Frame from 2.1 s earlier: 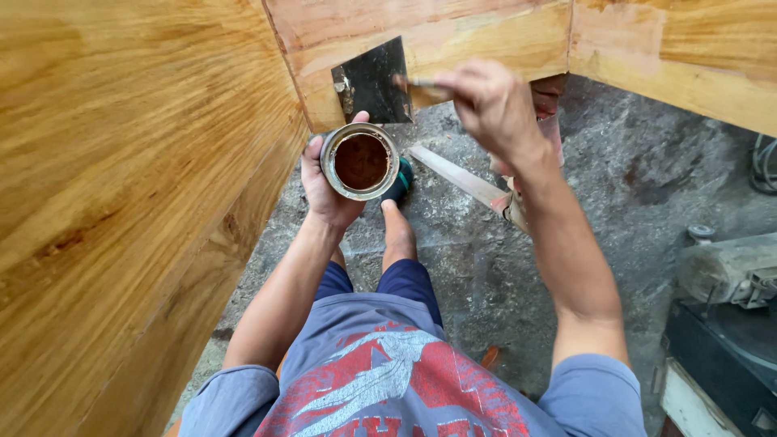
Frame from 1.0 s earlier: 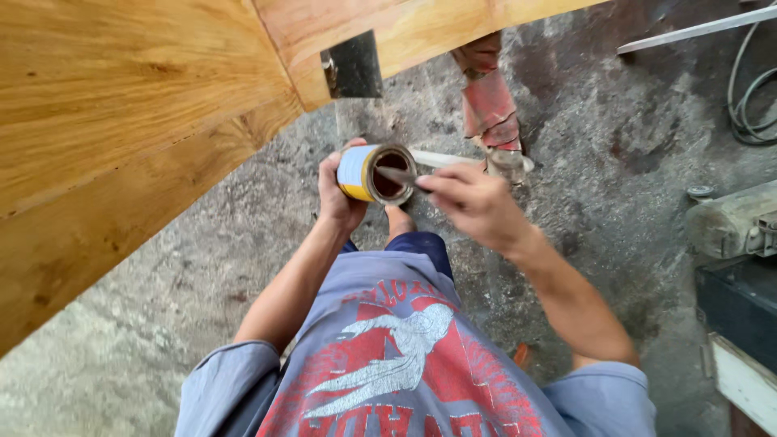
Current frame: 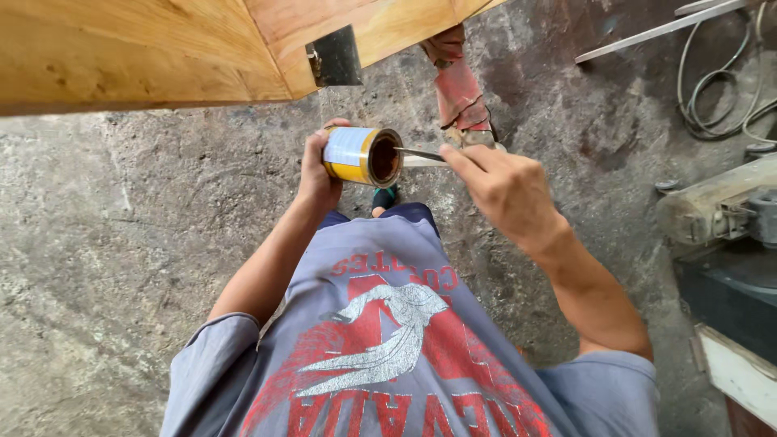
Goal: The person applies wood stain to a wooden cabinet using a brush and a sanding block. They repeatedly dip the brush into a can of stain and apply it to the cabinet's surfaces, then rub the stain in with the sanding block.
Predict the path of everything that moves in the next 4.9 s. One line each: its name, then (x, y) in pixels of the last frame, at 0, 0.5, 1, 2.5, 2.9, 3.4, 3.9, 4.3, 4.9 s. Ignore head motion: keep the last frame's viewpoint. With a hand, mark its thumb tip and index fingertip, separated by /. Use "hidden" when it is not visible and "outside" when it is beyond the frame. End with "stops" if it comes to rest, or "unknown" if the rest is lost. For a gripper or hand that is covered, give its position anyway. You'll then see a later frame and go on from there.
yellow can with white label: (362, 157) (367, 161) (357, 154) (283, 182) (302, 178) (330, 214) (333, 196) (334, 186) (286, 174)
small dark-handled knife: (427, 155) (413, 181) (414, 154) (416, 5) (378, 31) (331, 62) (341, 106) (323, 130) (354, 133)
flat dark metal scraper: (334, 58) (334, 58) (334, 58) (334, 58) (332, 64) (339, 145) (290, 152) (291, 144) (244, 143)
left hand: (322, 133)/(344, 124) (325, 141)/(344, 129) (318, 142)/(342, 128) (258, 183)/(285, 168) (266, 176)/(292, 160) (288, 189)/(324, 169) (287, 184)/(315, 156) (289, 174)/(315, 152) (245, 177)/(264, 149)
right hand: (467, 169)/(447, 150) (422, 190)/(427, 182) (446, 159)/(448, 169) (415, 40)/(426, 34) (354, 70)/(359, 70) (339, 102)/(337, 95) (338, 118)/(334, 98) (350, 128)/(341, 111) (372, 145)/(359, 119)

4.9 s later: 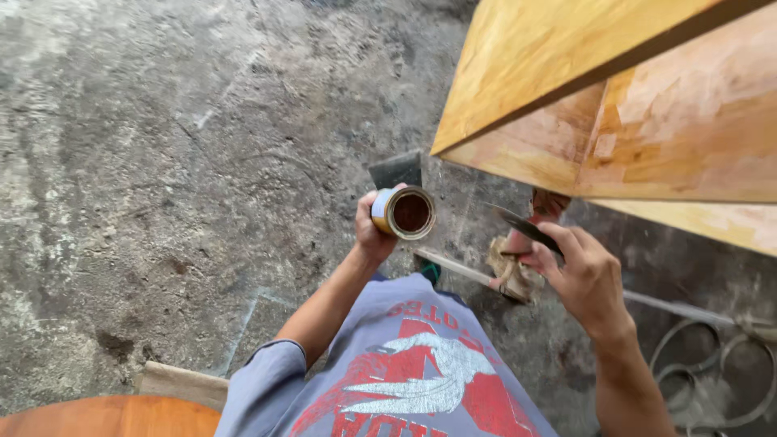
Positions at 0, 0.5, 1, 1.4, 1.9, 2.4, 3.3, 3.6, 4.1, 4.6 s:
yellow can with white label: (403, 212) (419, 215) (419, 217) (415, 218) (434, 220) (418, 218) (414, 223) (421, 224) (420, 223) (440, 229)
small dark-handled knife: (528, 228) (446, 212) (448, 216) (592, 181) (462, 225) (484, 227) (445, 209) (470, 211) (507, 215) (684, 120)
flat dark metal scraper: (397, 171) (405, 165) (402, 163) (401, 165) (406, 173) (384, 168) (384, 170) (388, 170) (404, 167) (423, 174)
left hand: (373, 193)/(401, 185) (386, 192)/(413, 185) (385, 193)/(414, 186) (383, 197)/(411, 190) (398, 200)/(426, 193) (381, 198)/(408, 190) (381, 204)/(411, 195) (385, 203)/(412, 195) (388, 202)/(416, 194) (409, 208)/(434, 205)
right hand: (535, 244)/(543, 222) (466, 228)/(462, 211) (470, 227)/(467, 213) (602, 197)/(606, 177) (489, 243)/(472, 225) (524, 243)/(491, 231) (468, 219)/(464, 205) (448, 225)/(444, 208) (522, 219)/(517, 204) (726, 125)/(718, 128)

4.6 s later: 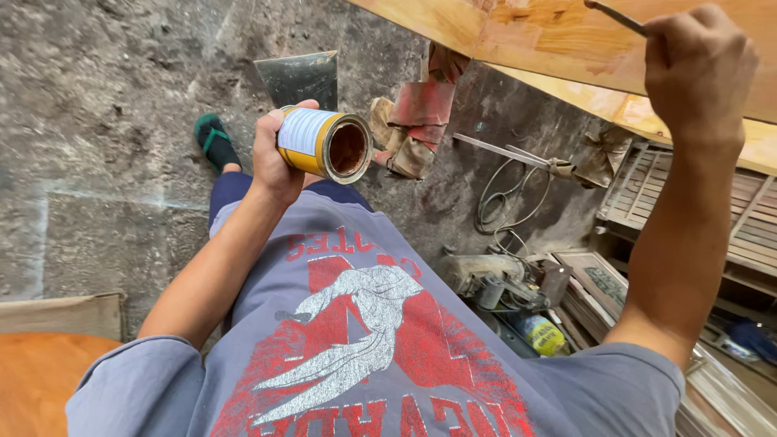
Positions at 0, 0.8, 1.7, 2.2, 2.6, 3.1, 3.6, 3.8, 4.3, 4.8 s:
yellow can with white label: (323, 144) (320, 154) (354, 158) (363, 176) (349, 172) (337, 166) (331, 172) (332, 172) (339, 165) (333, 152)
small dark-handled knife: (622, 19) (589, 9) (353, 106) (353, 117) (322, 123) (294, 125) (289, 137) (291, 136) (297, 129) (293, 113)
flat dark metal scraper: (299, 80) (292, 95) (349, 84) (366, 100) (558, 66) (566, 26) outside outside (584, 27) (604, 56)
left hand: (274, 114)/(311, 106) (269, 125)/(309, 117) (314, 116)/(347, 113) (334, 130)/(371, 133) (313, 133)/(348, 127) (288, 144)/(321, 127) (285, 156)/(313, 137) (288, 153)/(315, 136) (295, 147)/(325, 131) (287, 130)/(318, 116)
right hand: (659, 37)/(649, 39) (629, 21)/(626, 22) (385, 147)/(388, 140) (401, 133)/(399, 128) (597, 72)/(596, 56) unknown

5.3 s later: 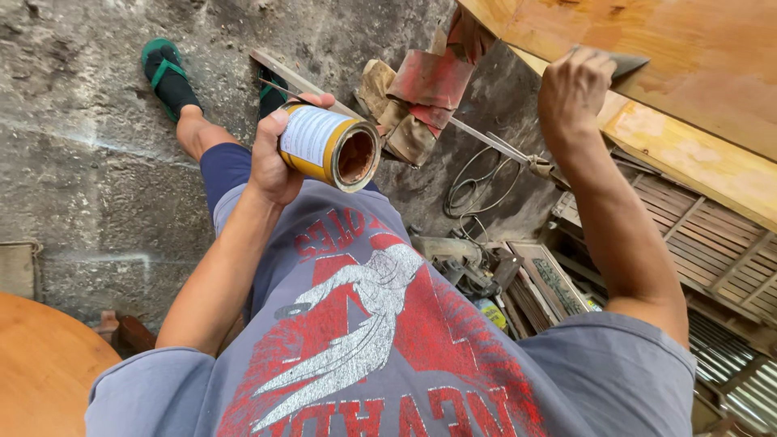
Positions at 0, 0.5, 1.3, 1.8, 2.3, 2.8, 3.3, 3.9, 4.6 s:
yellow can with white label: (329, 147) (325, 142) (320, 136) (297, 134) (300, 139) (295, 149) (319, 124) (299, 107) (325, 109)
small dark-handled knife: (288, 92) (292, 87) (283, 74) (255, 90) (259, 100) (253, 112) (282, 82) (259, 64) (291, 67)
flat dark metal scraper: (617, 64) (606, 83) hidden hidden hidden hidden hidden hidden hidden
left hand: (279, 113)/(315, 101) (279, 107)/(322, 98) (273, 96)/(307, 90) (252, 113)/(280, 102) (256, 122)/(282, 111) (251, 132)/(276, 120) (275, 101)/(302, 92) (253, 81)/(273, 76) (286, 79)/(312, 78)
right hand: (570, 82)/(586, 77) (550, 94)/(559, 92) (546, 90)/(534, 69) outside outside outside outside outside outside

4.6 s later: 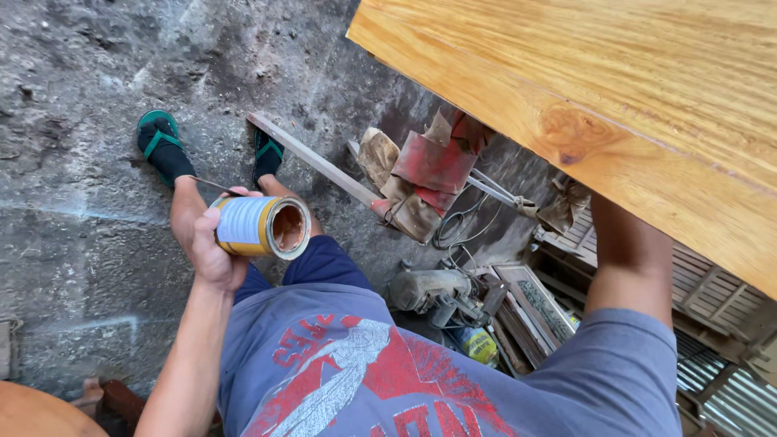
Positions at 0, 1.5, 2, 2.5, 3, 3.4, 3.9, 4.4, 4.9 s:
yellow can with white label: (261, 226) (244, 206) (280, 223) (272, 236) (273, 215) (270, 178) (283, 192) (295, 200) (289, 203)
small dark-handled knife: (218, 187) (194, 158) (249, 167) (287, 203) (322, 237) (324, 228) (327, 216) (327, 220) (328, 225)
flat dark metal scraper: hidden hidden (389, 313) (365, 305) (486, 243) (607, 223) (692, 118) (618, 149) (640, 139)
left hand: (211, 207)/(247, 188) (187, 185)/(222, 170) (229, 189)/(274, 181) (234, 203)/(272, 206) (236, 182)/(285, 191) (228, 142)/(289, 157) (256, 146)/(301, 167) (278, 152)/(320, 169) (271, 152)/(314, 172)
right hand: (561, 70)/(561, 61) (470, 181)/(459, 171) (386, 311)/(390, 306) (365, 301)/(368, 291) (487, 259)/(496, 234) (576, 234)/(612, 228) (631, 111)/(680, 98) (583, 137)/(623, 133) (628, 108)/(661, 120)

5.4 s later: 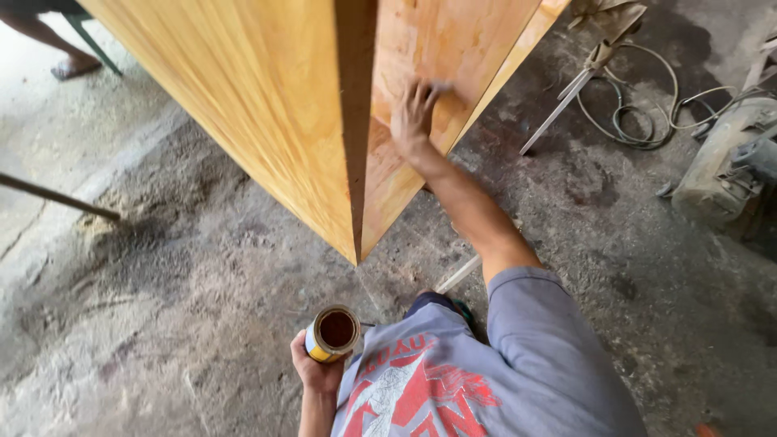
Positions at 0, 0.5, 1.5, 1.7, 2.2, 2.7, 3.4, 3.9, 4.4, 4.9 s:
yellow can with white label: (333, 334) (356, 320) (388, 302) (386, 306) (378, 289) (374, 294) (363, 300) stops
small dark-handled knife: (367, 324) (388, 326) (423, 305) hidden hidden hidden hidden hidden hidden hidden
flat dark metal scraper: (437, 89) (479, 188) outside outside outside outside hidden hidden hidden hidden
left hand: (302, 330)/(322, 319) (328, 308)/(349, 306) (356, 298)/(377, 290) (354, 301)/(376, 292) (347, 275)/(369, 273) (352, 268)/(372, 276) (342, 273)/(364, 284) (346, 273)/(369, 282) (347, 276)/(373, 286) (345, 278)/(367, 290)
right hand: (401, 104)/(411, 83) (483, 195)/(479, 189) outside outside (533, 41)/outside (513, 1)/outside (481, 19)/outside (427, 65)/(442, 28) (449, 24)/outside outside

